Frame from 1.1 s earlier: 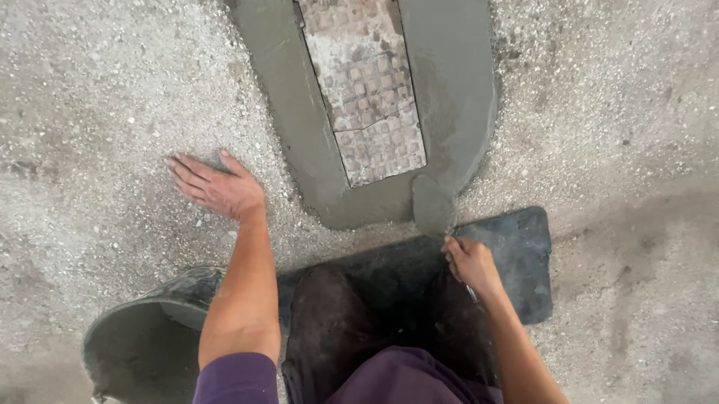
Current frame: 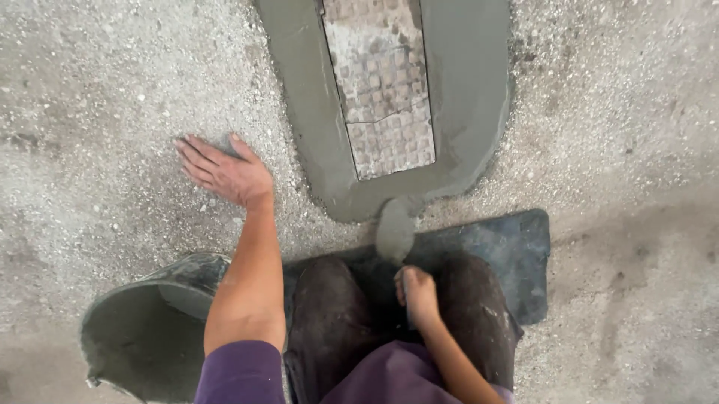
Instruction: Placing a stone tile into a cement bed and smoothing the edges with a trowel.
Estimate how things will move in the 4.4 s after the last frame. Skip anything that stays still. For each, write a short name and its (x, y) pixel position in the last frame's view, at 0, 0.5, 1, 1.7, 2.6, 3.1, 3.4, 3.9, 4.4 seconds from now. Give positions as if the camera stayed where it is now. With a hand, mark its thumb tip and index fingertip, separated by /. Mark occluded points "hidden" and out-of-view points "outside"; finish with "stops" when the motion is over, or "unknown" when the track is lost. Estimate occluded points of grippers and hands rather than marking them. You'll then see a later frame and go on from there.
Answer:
cement-coated metal trowel: (395, 240) (405, 233) (423, 225) (431, 230) (415, 241) (493, 205) (476, 206) (484, 206) (517, 196)
left hand: (232, 134)/(187, 136) (232, 135)/(186, 137) (230, 135)/(185, 136) (229, 134)/(185, 137) (329, 256)/(298, 233) (355, 319)/(338, 289) stops
right hand: (404, 272)/(395, 280) (411, 264)/(401, 274) (424, 251)/(413, 258) (428, 254)/(416, 261) (413, 268)/(405, 274) (502, 232)/(503, 249) (492, 229)/(499, 245) (504, 230)/(514, 242) (534, 216)/(536, 230)

